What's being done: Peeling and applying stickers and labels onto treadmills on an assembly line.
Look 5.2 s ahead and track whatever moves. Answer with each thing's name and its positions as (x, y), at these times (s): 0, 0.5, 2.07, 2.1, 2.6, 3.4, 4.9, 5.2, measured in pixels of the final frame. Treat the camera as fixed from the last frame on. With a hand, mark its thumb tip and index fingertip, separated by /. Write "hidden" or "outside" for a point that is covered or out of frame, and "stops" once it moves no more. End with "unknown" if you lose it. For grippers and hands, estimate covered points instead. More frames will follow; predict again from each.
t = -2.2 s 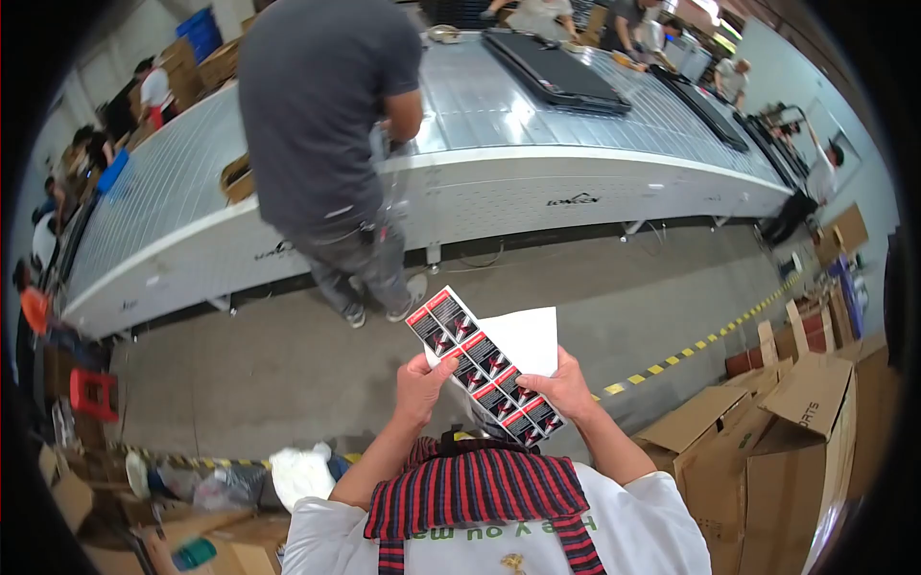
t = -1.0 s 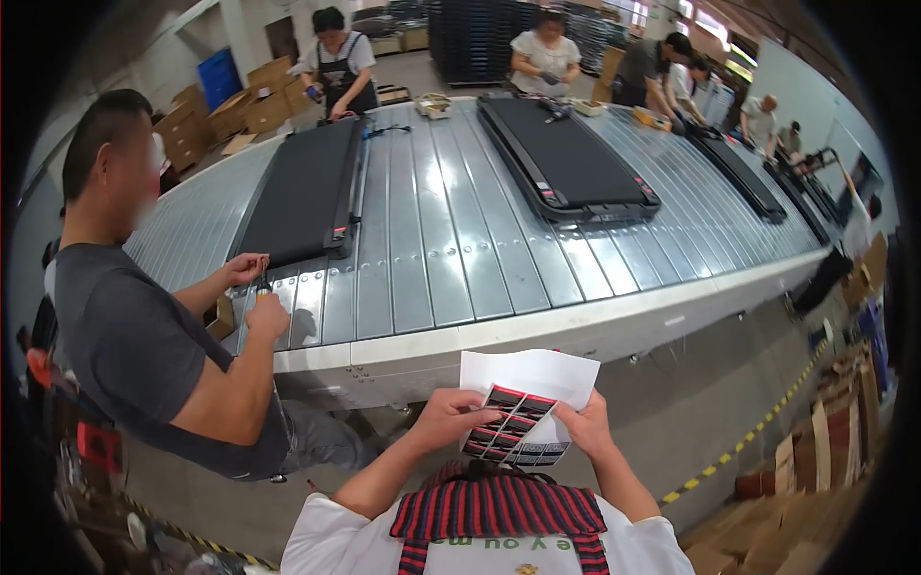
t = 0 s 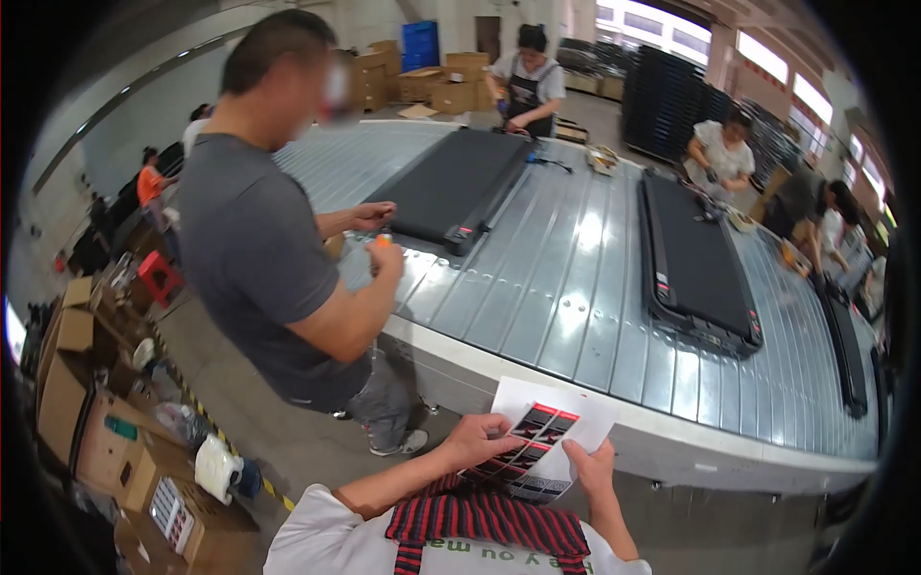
red and black warning sticker strip: (524, 443) (513, 488) (668, 452) (668, 443) (626, 383) (652, 358) (635, 364) (620, 356)
white sheet of QR labels: (554, 428) (548, 470) (682, 444) (682, 435) (641, 380) (665, 357) (648, 365) (634, 356)
left hand: (518, 443)/(508, 440) (511, 480)/(510, 462) (663, 442)/(659, 424) (661, 432)/(657, 414) (612, 367)/(607, 355) (646, 333)/(639, 319) (628, 344)/(627, 326) (613, 337)/(606, 322)
right hand: (567, 444)/(575, 428) (570, 492)/(580, 463) (680, 493)/(688, 471) (679, 489)/(687, 467) (645, 433)/(650, 417) (665, 413)/(670, 398) (648, 418)/(654, 405) (639, 414)/(645, 400)

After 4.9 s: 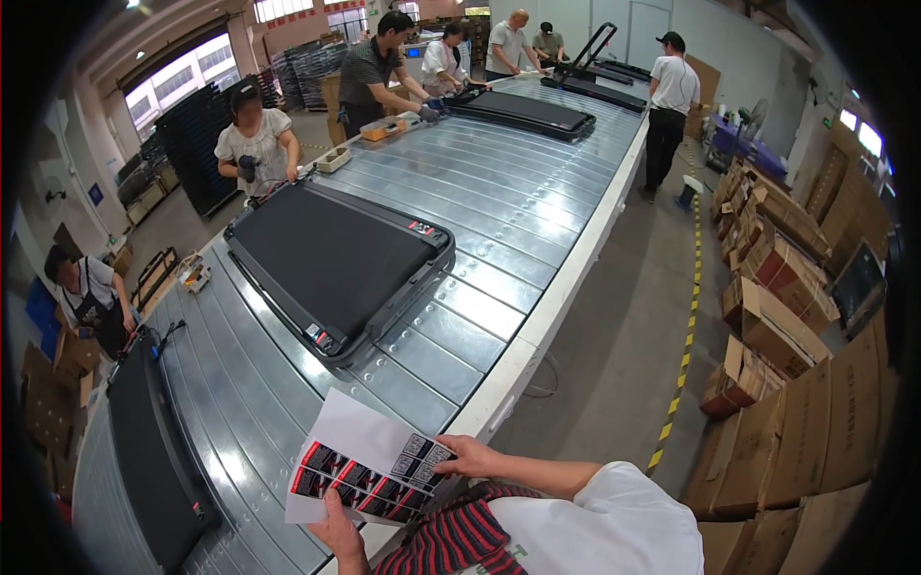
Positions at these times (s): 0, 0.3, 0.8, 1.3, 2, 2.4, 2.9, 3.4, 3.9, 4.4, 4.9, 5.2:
red and black warning sticker strip: (360, 487) (344, 492) (323, 497) (343, 538) hidden hidden hidden hidden (220, 568) (210, 537) stops
white sheet of QR labels: (370, 456) (354, 462) (334, 465) (343, 516) outside outside outside outside (229, 568) (223, 542) stops
single red and black warning sticker: hidden hidden (406, 435) (379, 449) (335, 552) (312, 552) (281, 542) (252, 548) (217, 514) (197, 488) stops
left hand: (330, 492)/(311, 474) (317, 499)/(299, 486) (314, 510)/(305, 502) (344, 542)/(327, 530) outside outside outside outside (222, 562)/(225, 558) (216, 528)/(219, 527) (216, 522)/(217, 519) (216, 521)/(217, 519)
right hand: (435, 469)/(425, 448) (426, 473)/(415, 450) (423, 453)/(411, 437) (400, 447)/(396, 443) (350, 532)/(355, 531) (329, 531)/(334, 532) (294, 527)/(299, 528) (270, 531)/(275, 533) (238, 498)/(244, 500) (212, 476)/(216, 477) stops

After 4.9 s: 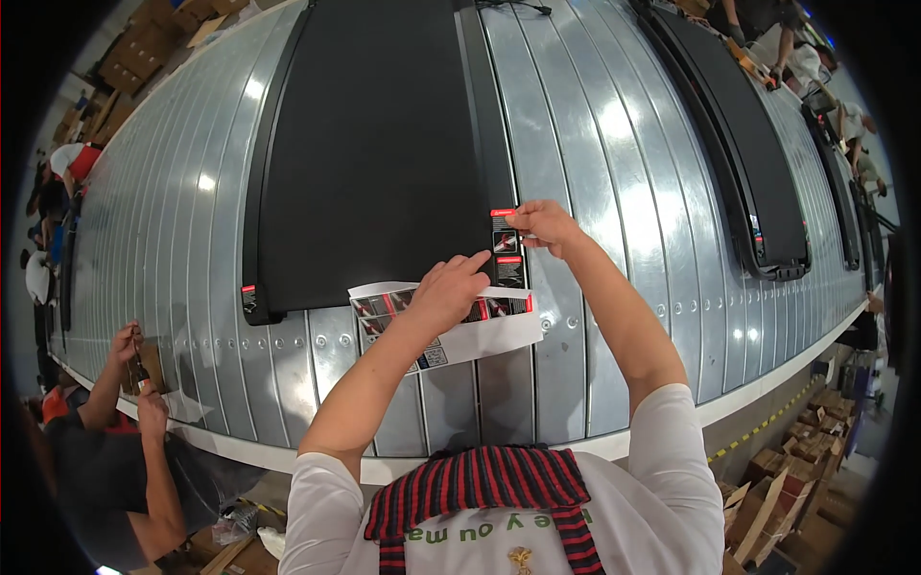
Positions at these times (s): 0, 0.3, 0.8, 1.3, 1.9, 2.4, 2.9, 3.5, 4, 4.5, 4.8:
red and black warning sticker strip: (439, 305) (439, 306) (438, 308) (438, 304) (441, 302) (440, 300) (441, 301) (438, 304) (361, 358) (377, 447) (315, 441)
white sheet of QR labels: (460, 333) (459, 335) (456, 336) (452, 334) (453, 333) (451, 332) (452, 332) (452, 337) (398, 340) (359, 389) (303, 369)
left hand: (468, 293)/(475, 291) (468, 292)/(474, 290) (467, 288)/(478, 288) (471, 290)/(481, 286) (472, 287)/(486, 282) (473, 286)/(485, 281) (473, 286)/(485, 283) (475, 297)/(476, 289) (332, 332)/(336, 306) (337, 438)/(355, 407) (316, 459)/(341, 429)
right hand: (506, 219)/(512, 223) (508, 218)/(512, 223) (509, 218)/(514, 220) (509, 218)/(514, 222) (513, 222)/(520, 222) (509, 226)/(522, 221) (513, 235)/(538, 210) (496, 195)/(521, 205) (458, 306)/(446, 290) (416, 407)/(431, 347) (371, 510)/(348, 512)

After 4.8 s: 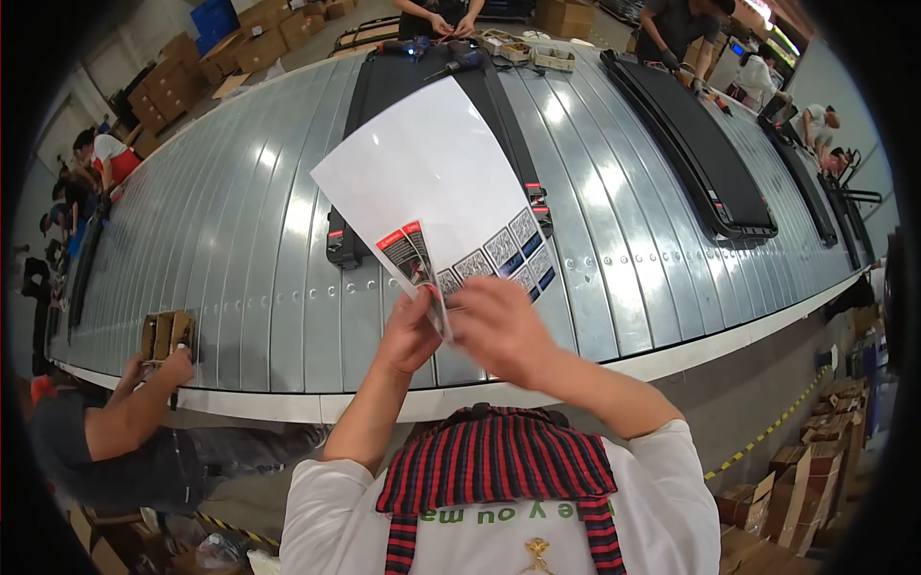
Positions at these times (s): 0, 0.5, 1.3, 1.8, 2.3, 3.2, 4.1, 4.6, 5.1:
red and black warning sticker strip: (420, 276) (492, 313) (446, 323) (325, 330) (310, 308) (338, 295) (307, 308) (311, 271) (312, 265)
white sheet of QR labels: (439, 194) (463, 221) (390, 257) (275, 265) (301, 243) (347, 259) (342, 330) (339, 297) (337, 293)
left hand: (421, 286)/(442, 271) (484, 293)/(485, 285) (423, 289)/(431, 290) (304, 296)/(311, 305) (292, 280)/(292, 281) (332, 269)/(330, 265) (323, 299)/(327, 297) (330, 269)/(334, 265) (329, 264)/(333, 261)
right hand: (465, 340)/(454, 316) (503, 313)/(500, 282) (448, 306)/(437, 294) (321, 306)/(316, 304) (361, 265)/(359, 271) (318, 272)/(317, 266) (375, 220)/(379, 226) (361, 224)/(365, 228) (362, 224)/(365, 227)

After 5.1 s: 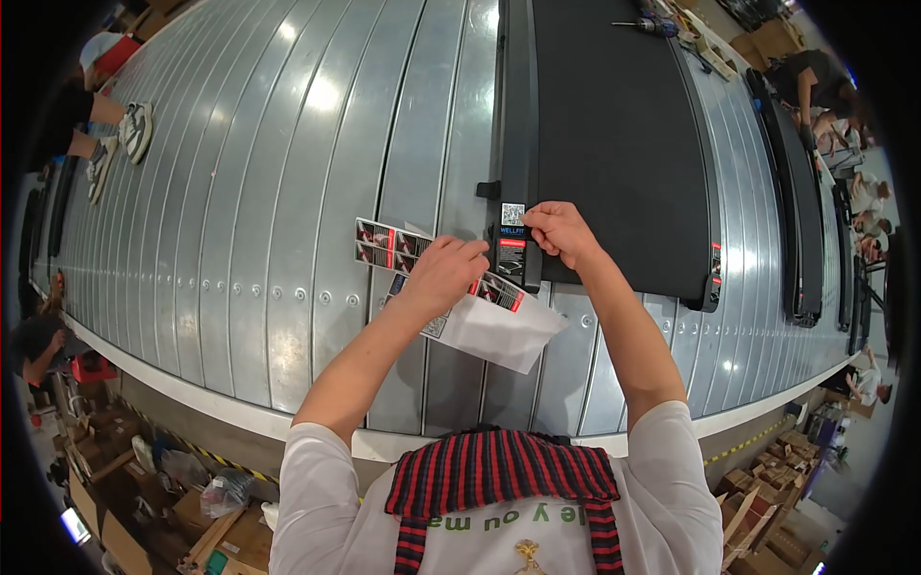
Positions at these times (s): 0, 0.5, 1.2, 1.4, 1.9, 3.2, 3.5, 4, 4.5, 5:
red and black warning sticker strip: (439, 264) (443, 263) (446, 263) (445, 263) (448, 263) hidden hidden (444, 537) (402, 534) (351, 564)
white sheet of QR labels: (482, 322) (485, 320) (488, 320) (488, 320) (486, 321) (526, 455) (548, 494) (528, 484) (359, 471) (291, 554)
black U-shaped treadmill handlebar: hidden hidden hidden hidden hidden (653, 104) (635, 233) (627, 300) (566, 300) (566, 300)
left hand: (469, 271)/(476, 267) (475, 269)/(480, 266) (478, 268)/(482, 265) (476, 269)/(482, 265) (481, 267)/(486, 264) (420, 462)/(430, 463) (449, 519)/(451, 518) (419, 544)/(415, 525) (364, 533)/(370, 533) (328, 571)/(316, 551)
right hand: (524, 217)/(527, 223) (525, 218)/(526, 225) (527, 217)/(526, 222) (524, 218)/(525, 224) (523, 218)/(524, 226) (586, 192)/(601, 147) (613, 263)/(630, 194) (595, 303)/(598, 272) (475, 450)/(454, 429) (354, 500)/(330, 476)

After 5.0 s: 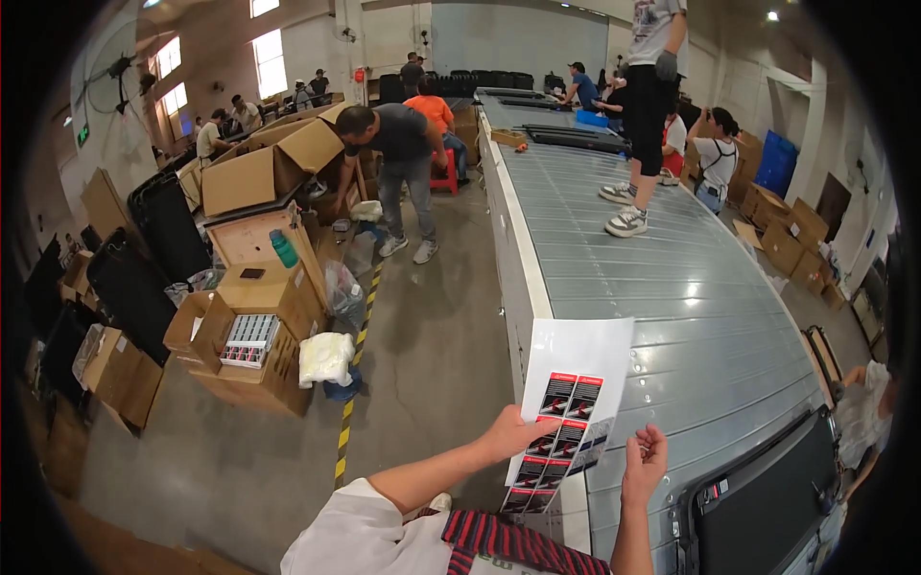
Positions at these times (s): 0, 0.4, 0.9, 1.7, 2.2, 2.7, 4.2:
red and black warning sticker strip: (553, 443) (503, 405) (528, 367) (581, 324) (566, 270) (564, 233) (592, 284)
white sheet of QR labels: (578, 395) (504, 349) (519, 315) (571, 285) (557, 243) (558, 215) (582, 257)
left hand: (557, 423)/(562, 416) (497, 379)/(502, 377) (507, 333)/(509, 332) (564, 295)/(567, 296) (549, 251)/(552, 256) (549, 213)/(553, 219) (578, 256)/(579, 261)
right hand: (622, 443)/(638, 427) (517, 384)/(519, 377) (524, 342)/(524, 341) (589, 301)/(586, 308) (573, 250)/(572, 256) (575, 218)/(572, 225) (605, 266)/(602, 272)

